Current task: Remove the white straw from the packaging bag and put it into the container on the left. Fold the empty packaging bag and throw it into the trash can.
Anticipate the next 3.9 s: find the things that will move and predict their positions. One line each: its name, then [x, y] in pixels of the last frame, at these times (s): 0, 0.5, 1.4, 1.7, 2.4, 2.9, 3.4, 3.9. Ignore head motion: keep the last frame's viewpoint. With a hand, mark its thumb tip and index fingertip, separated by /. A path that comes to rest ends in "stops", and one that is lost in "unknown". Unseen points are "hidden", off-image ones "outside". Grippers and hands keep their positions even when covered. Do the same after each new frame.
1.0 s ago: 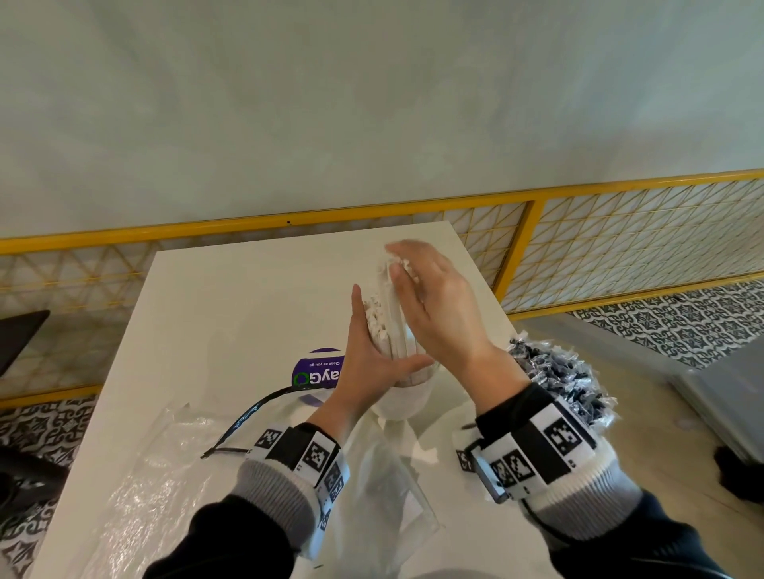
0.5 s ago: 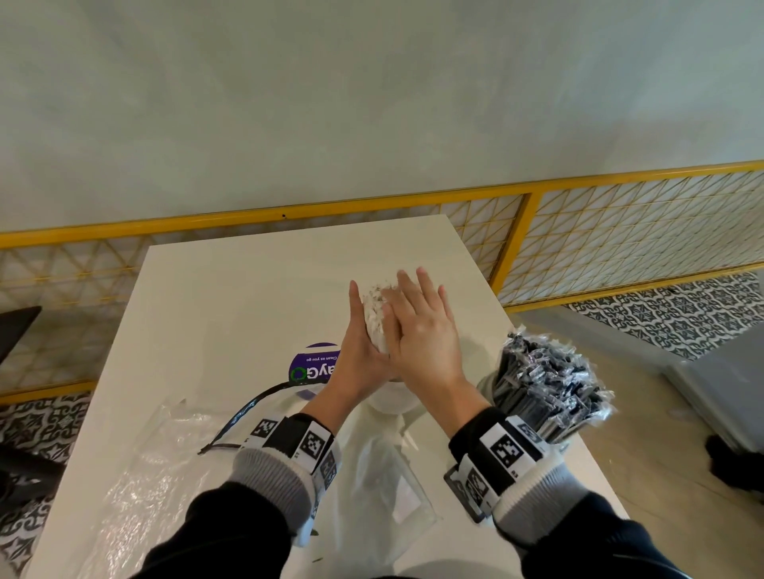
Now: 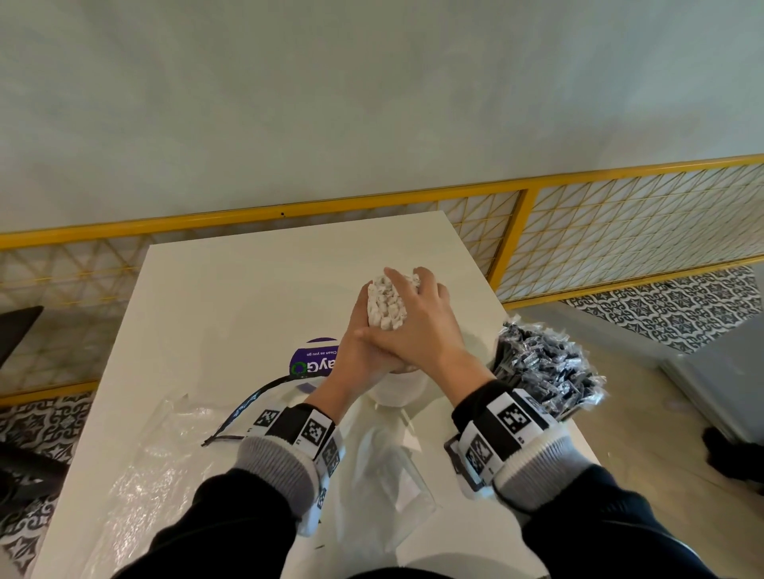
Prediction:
bundle of white wrapped straws: [389, 306] [420, 319] [438, 328] stops
clear and white container for white straws: [398, 384] [418, 389] [423, 378] stops
frosted Dazy zip bag: [370, 478] [370, 478] [278, 521] [284, 535] [291, 533] [308, 536] [300, 531] [222, 529]
left hand: [421, 357]/[387, 283] [437, 386]/[408, 300] [229, 453]/[205, 470] [280, 404]/[274, 414] [176, 538]/[169, 574] [236, 547]/[227, 504] outside/[315, 484] [146, 519]/[148, 505]
right hand: [360, 328]/[391, 266] [395, 321]/[436, 283] [365, 539]/[365, 435] outside/[353, 465] outside/[370, 485] [391, 520]/[445, 490] [374, 529]/[373, 478] [194, 569]/[217, 510]

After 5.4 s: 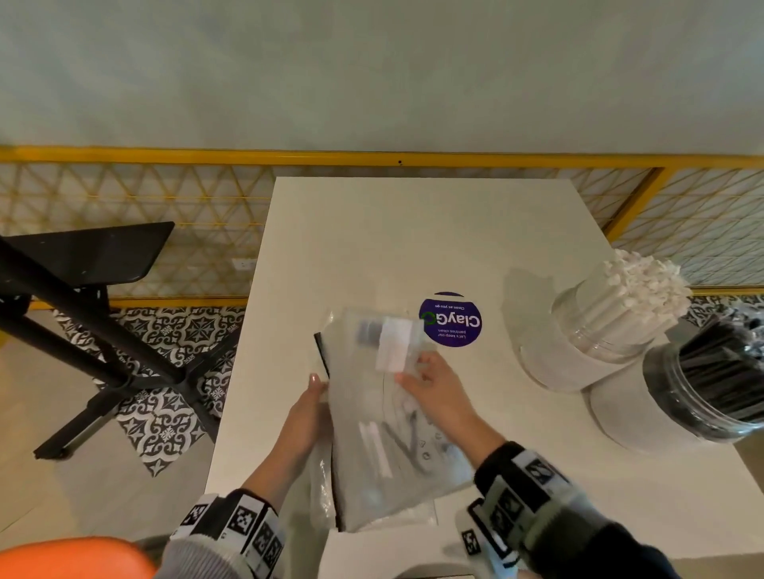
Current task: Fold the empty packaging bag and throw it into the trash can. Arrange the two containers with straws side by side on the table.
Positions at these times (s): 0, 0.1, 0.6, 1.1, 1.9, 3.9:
frosted Dazy zip bag: [388, 420] [383, 431] [408, 442] [563, 512] hidden hidden
clear crinkled plastic bag: [322, 460] [322, 456] [345, 461] outside hidden hidden
left hand: [322, 374]/[344, 386] [338, 374]/[348, 393] [372, 413]/[385, 397] [547, 432]/[566, 440] unknown
right hand: [399, 375]/[409, 363] [394, 393]/[412, 376] [428, 432]/[421, 389] [634, 476]/[599, 466] unknown

